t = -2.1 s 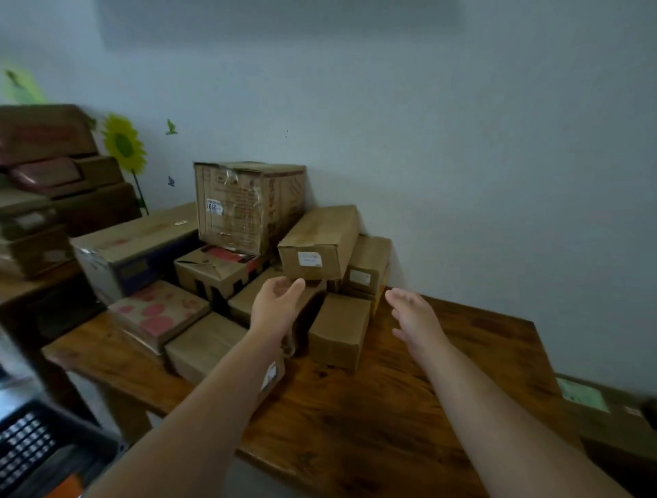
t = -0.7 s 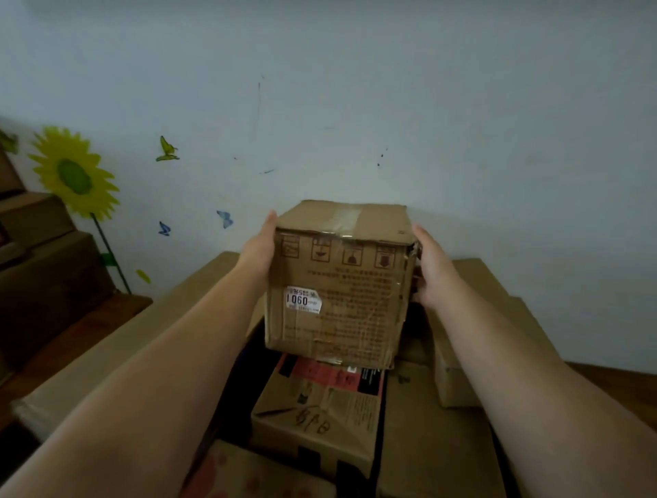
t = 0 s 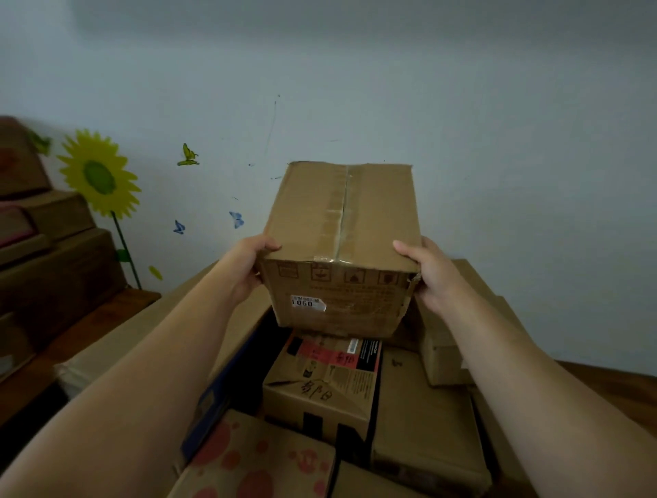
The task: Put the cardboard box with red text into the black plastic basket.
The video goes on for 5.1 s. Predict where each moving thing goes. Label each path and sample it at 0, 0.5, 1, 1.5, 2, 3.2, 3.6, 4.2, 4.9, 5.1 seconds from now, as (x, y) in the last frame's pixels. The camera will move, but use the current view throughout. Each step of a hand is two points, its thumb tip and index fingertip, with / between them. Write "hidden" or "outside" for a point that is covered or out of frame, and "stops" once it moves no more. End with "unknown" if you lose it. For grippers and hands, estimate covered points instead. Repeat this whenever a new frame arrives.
cardboard box with red text: (343, 249) (359, 247) (362, 287) (365, 285) (358, 283) (363, 315) (379, 266) (383, 231) (593, 159) outside
left hand: (278, 247)/(279, 247) (287, 288)/(290, 262) (301, 317)/(296, 303) (311, 261)/(292, 259) (318, 229)/(309, 240) (292, 238)/(304, 289) (299, 255)/(313, 269) (284, 282)/(293, 236) (437, 195)/(409, 184) outside/(554, 212)
right hand: (389, 244)/(391, 237) (401, 290)/(416, 261) (399, 329)/(413, 309) (411, 275)/(432, 264) (426, 242)/(420, 256) (447, 256)/(417, 297) (451, 256)/(417, 271) (456, 299)/(431, 252) outside/(577, 217) outside

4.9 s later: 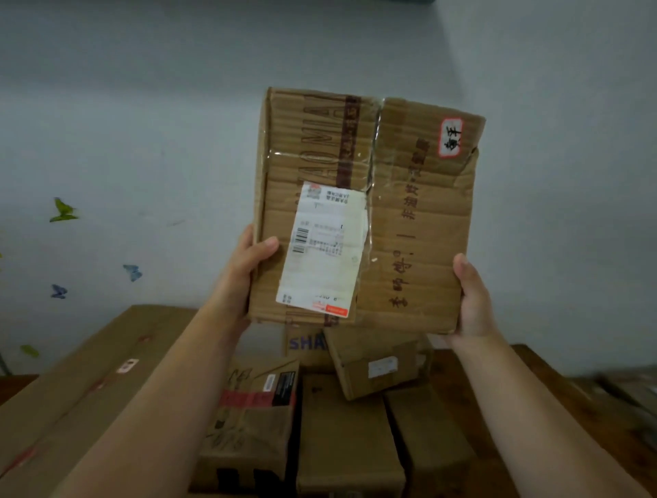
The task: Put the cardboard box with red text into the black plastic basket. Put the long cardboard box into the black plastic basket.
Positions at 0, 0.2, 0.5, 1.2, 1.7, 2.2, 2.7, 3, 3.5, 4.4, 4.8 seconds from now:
cardboard box with red text: (364, 213) (526, 232) outside outside outside outside outside outside outside outside outside
left hand: (289, 240)/(288, 224) (437, 254)/(400, 236) outside outside outside outside outside outside outside outside outside
right hand: (448, 254)/(419, 238) (633, 287)/(556, 262) outside outside outside outside outside outside outside outside outside

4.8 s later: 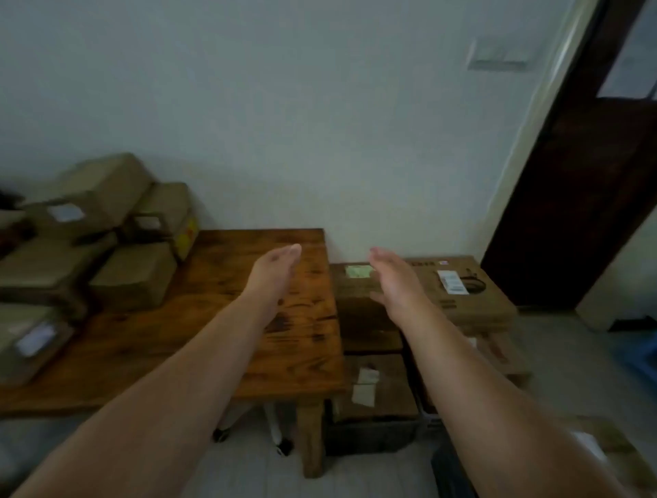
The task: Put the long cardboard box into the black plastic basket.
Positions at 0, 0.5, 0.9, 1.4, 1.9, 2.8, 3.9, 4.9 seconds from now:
left hand: (297, 245)/(296, 248) outside outside outside outside outside outside outside
right hand: (368, 251)/(366, 248) (66, 225)/(88, 223) outside outside outside outside outside outside

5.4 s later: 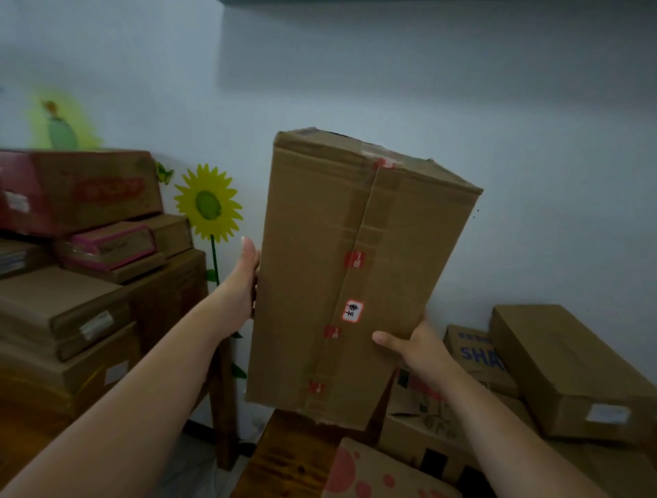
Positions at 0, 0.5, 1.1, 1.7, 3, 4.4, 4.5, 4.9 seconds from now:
long cardboard box with blue border: (349, 277) (339, 300) (329, 332) (321, 289) (294, 390) (410, 292) (432, 298) outside
left hand: (247, 235)/(290, 250) (260, 269)/(293, 286) (242, 234)/(286, 261) (245, 301)/(259, 294) (238, 339)/(243, 362) (314, 407)/(304, 352) (338, 409)/(330, 369) outside/(563, 402)
right hand: (370, 334)/(395, 293) (366, 372)/(387, 332) (416, 253)/(379, 279) (368, 325)/(375, 319) (355, 332)/(338, 348) (564, 462)/(483, 388) (613, 481)/(507, 397) outside

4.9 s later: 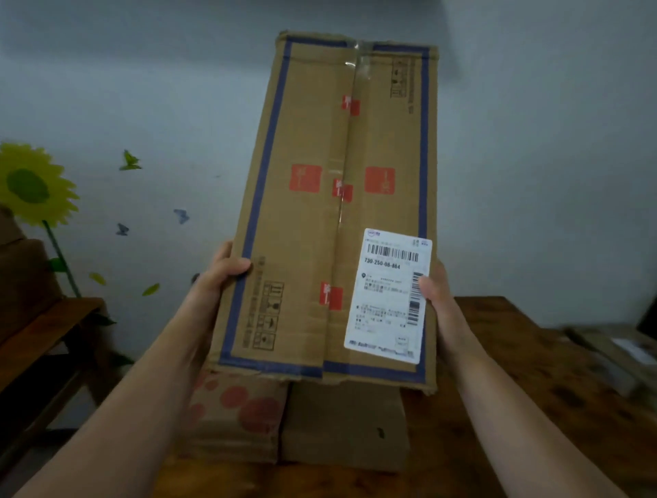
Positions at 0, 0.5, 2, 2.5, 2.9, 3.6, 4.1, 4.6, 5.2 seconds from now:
long cardboard box with blue border: (337, 211) (645, 231) outside outside outside outside outside stops
left hand: (261, 279)/(263, 252) (574, 252)/(545, 254) outside outside outside outside outside outside outside
right hand: (409, 282)/(396, 260) outside outside outside outside outside outside outside outside

